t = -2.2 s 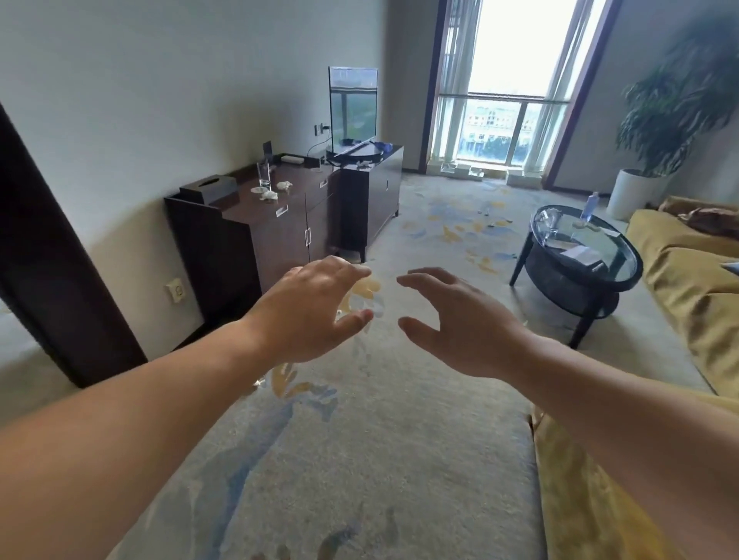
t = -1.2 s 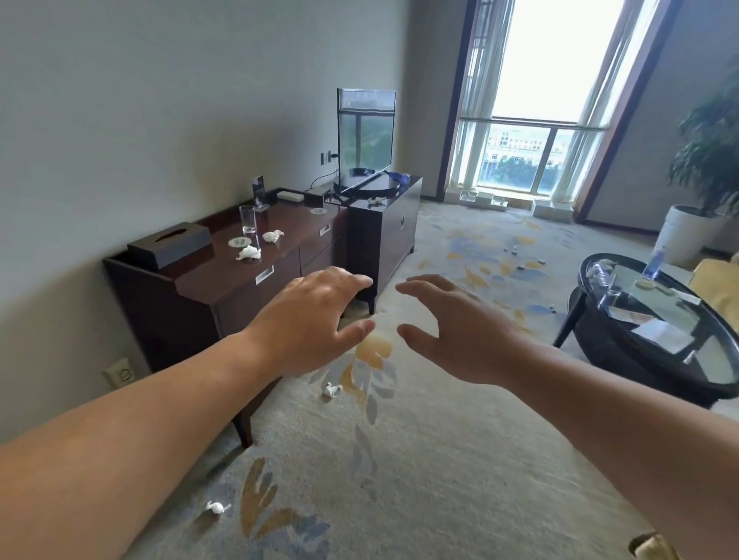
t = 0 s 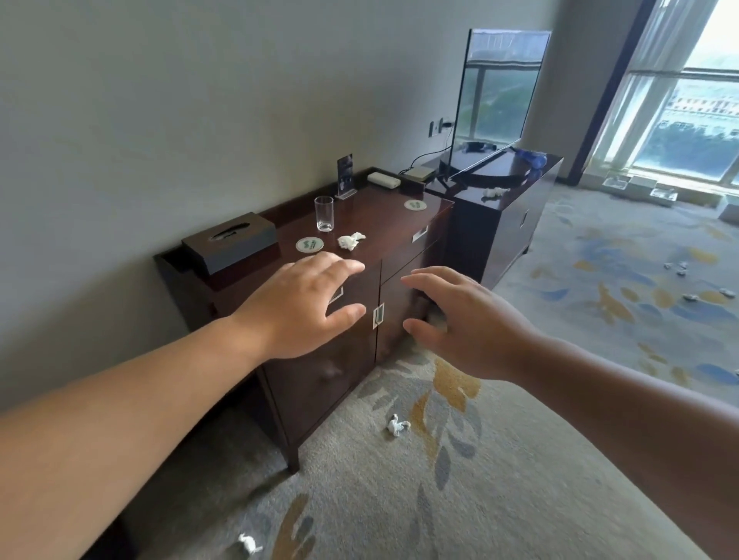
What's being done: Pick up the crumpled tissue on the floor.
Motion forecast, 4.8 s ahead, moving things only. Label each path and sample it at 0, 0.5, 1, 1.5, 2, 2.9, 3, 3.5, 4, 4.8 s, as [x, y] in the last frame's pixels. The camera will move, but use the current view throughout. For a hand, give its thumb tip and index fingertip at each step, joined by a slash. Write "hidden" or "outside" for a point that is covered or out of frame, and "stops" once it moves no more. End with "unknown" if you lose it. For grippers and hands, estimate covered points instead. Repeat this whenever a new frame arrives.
crumpled white tissue: [249, 544] [249, 544] [251, 547] [253, 550] [255, 552] [383, 418] hidden hidden hidden hidden
crumpled white tissue: [397, 426] [397, 426] [397, 426] [397, 426] [397, 426] [397, 426] [397, 426] [397, 426] [402, 424] [431, 366]
left hand: [364, 304]/[362, 265] [264, 355]/[286, 324] [267, 459]/[285, 438] [262, 543]/[269, 525] [248, 548]/[254, 547] [390, 418]/[381, 420] [402, 406]/[391, 409] [406, 397]/[412, 398] [397, 426]/[409, 420] [433, 351]/[433, 351]
right hand: [402, 318]/[399, 272] [290, 359]/[304, 324] [275, 458]/[293, 432] [286, 534]/[297, 516] [288, 539]/[297, 522] [399, 430]/[406, 414] [409, 417]/[415, 402] [436, 394]/[439, 385] [425, 421]/[426, 415] [450, 334]/[448, 324]

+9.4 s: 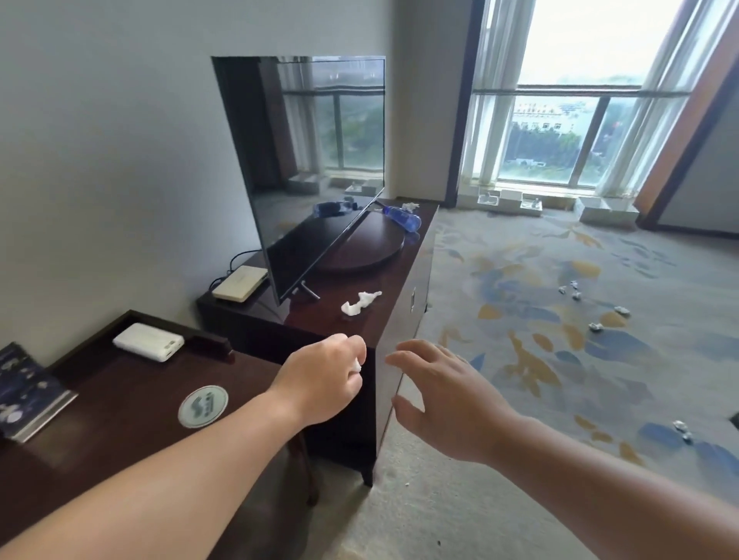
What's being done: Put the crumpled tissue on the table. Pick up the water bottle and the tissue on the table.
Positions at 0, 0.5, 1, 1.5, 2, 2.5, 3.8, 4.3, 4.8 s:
crumpled white tissue: [360, 303] [360, 303] [367, 295] [367, 307] [405, 275] hidden hidden hidden hidden
left hand: [353, 360]/[361, 355] [371, 311]/[382, 302] [356, 301]/[365, 285] [362, 308]/[368, 301] [412, 258]/[407, 260] [431, 203]/[428, 201] [411, 187]/[409, 188] [405, 199]/[394, 197] [405, 207]/[386, 199]
right hand: [389, 393]/[380, 348] [408, 319]/[401, 294] [387, 283]/[385, 272] [394, 279]/[391, 271] [431, 245]/[423, 236] [446, 203]/[439, 195] [425, 181]/[416, 179] [418, 186]/[410, 186] [413, 190]/[405, 189]

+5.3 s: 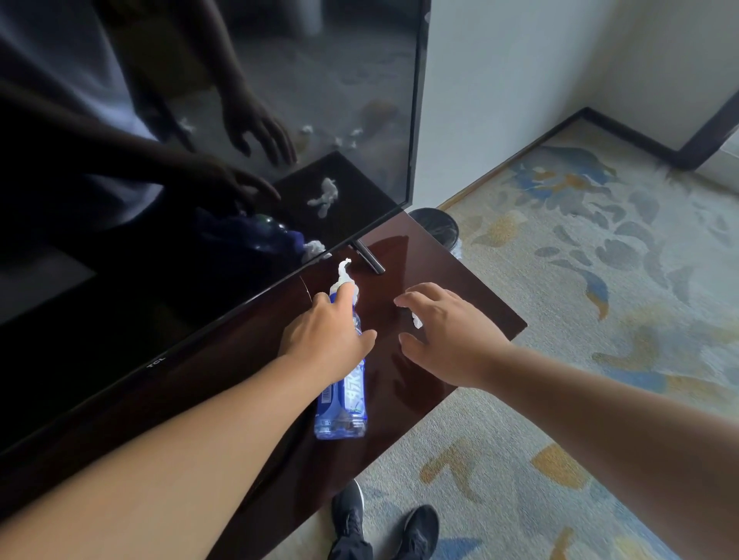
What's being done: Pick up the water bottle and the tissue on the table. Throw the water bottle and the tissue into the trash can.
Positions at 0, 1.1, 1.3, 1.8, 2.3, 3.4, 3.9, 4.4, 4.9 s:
crumpled white tissue: [415, 318] [415, 318] [415, 318] [415, 318] [415, 318] [503, 240] [558, 176] [584, 168] [523, 141]
blue plastic water bottle: [343, 393] [421, 339] [469, 318] [515, 303] [521, 293] [604, 245] [653, 206] [698, 177] [596, 144]
left hand: [372, 323]/[350, 287] [322, 323]/[315, 290] [351, 312]/[351, 289] [352, 309]/[355, 296] [403, 288]/[400, 287] [504, 234]/[504, 233] [592, 162]/[556, 174] [618, 150]/[617, 153] [563, 120]/[549, 113]
right hand: [398, 334]/[394, 298] [395, 348]/[420, 328] [453, 334]/[471, 299] [497, 319]/[522, 276] [506, 307]/[531, 261] [631, 256]/[673, 191] [691, 199]/[736, 140] outside [671, 97]/[674, 66]

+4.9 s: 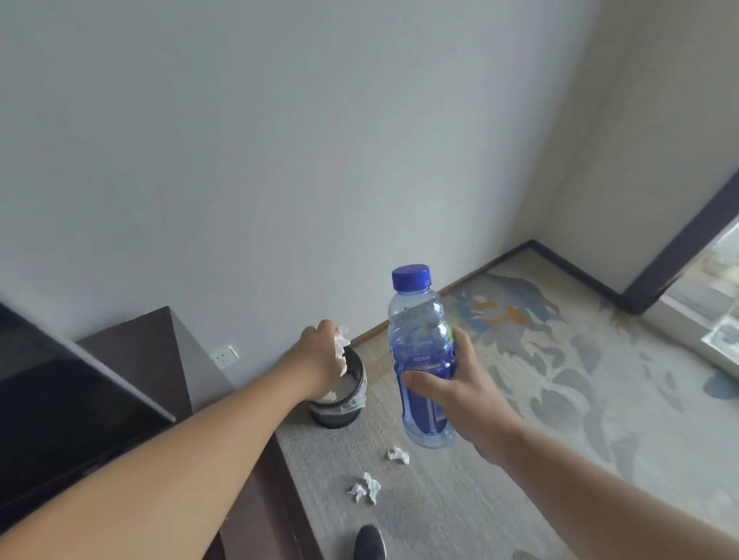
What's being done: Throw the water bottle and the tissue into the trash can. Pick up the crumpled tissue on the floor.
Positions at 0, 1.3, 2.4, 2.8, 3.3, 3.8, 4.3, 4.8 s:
crumpled white tissue: [341, 343] [317, 378] [325, 392] [325, 392] [325, 392] [325, 392] hidden hidden
blue plastic water bottle: [421, 356] [340, 354] [333, 376] [333, 376] [333, 376] [333, 376] [333, 376] hidden
crumpled white tissue: [371, 486] [371, 486] [371, 486] [371, 486] [377, 487] [426, 416] hidden hidden
crumpled white tissue: [398, 455] [398, 455] [398, 455] [398, 455] [395, 459] [446, 410] [619, 389] outside
left hand: [336, 353]/[333, 336] [328, 363]/[308, 362] [369, 457]/[360, 446] [374, 481]/[367, 465] [369, 485]/[372, 483] [421, 414]/[426, 417] [566, 365]/[570, 372] outside
right hand: [403, 378]/[422, 332] [336, 361]/[340, 338] [393, 431]/[393, 416] [394, 458]/[390, 443] [404, 462]/[398, 462] [450, 408]/[443, 406] [634, 390]/[615, 379] outside

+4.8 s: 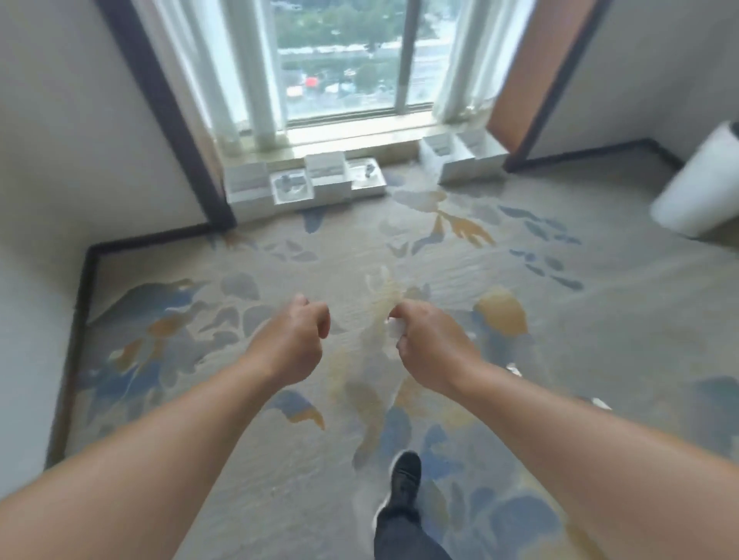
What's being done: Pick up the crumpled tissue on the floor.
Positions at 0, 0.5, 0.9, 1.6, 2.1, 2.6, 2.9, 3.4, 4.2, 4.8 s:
crumpled white tissue: [396, 324] [661, 374] outside [726, 352] [605, 386] [540, 403] hidden hidden hidden hidden
crumpled white tissue: hidden hidden [523, 374] [523, 374] [523, 374] [523, 374] [526, 379] [550, 400] [594, 438] hidden
crumpled white tissue: hidden hidden [599, 498] [599, 498] [599, 498] [599, 498] [599, 498] [599, 498] [596, 493] [604, 475]
left hand: [298, 328]/[324, 331] [597, 315]/[602, 322] [672, 318]/[677, 324] [660, 310]/[660, 315] [558, 355]/[560, 357] [515, 377]/[516, 381] [518, 379]/[516, 380] [508, 408]/[515, 405] [587, 439]/[594, 436] [597, 418]/[613, 420]
right hand: [407, 326]/[390, 315] [681, 377]/[665, 377] outside [726, 350]/[715, 346] [607, 385]/[601, 381] [543, 404]/[538, 400] [534, 410]/[530, 407] [550, 409]/[547, 406] [604, 491]/[606, 486] [615, 475]/[621, 466]

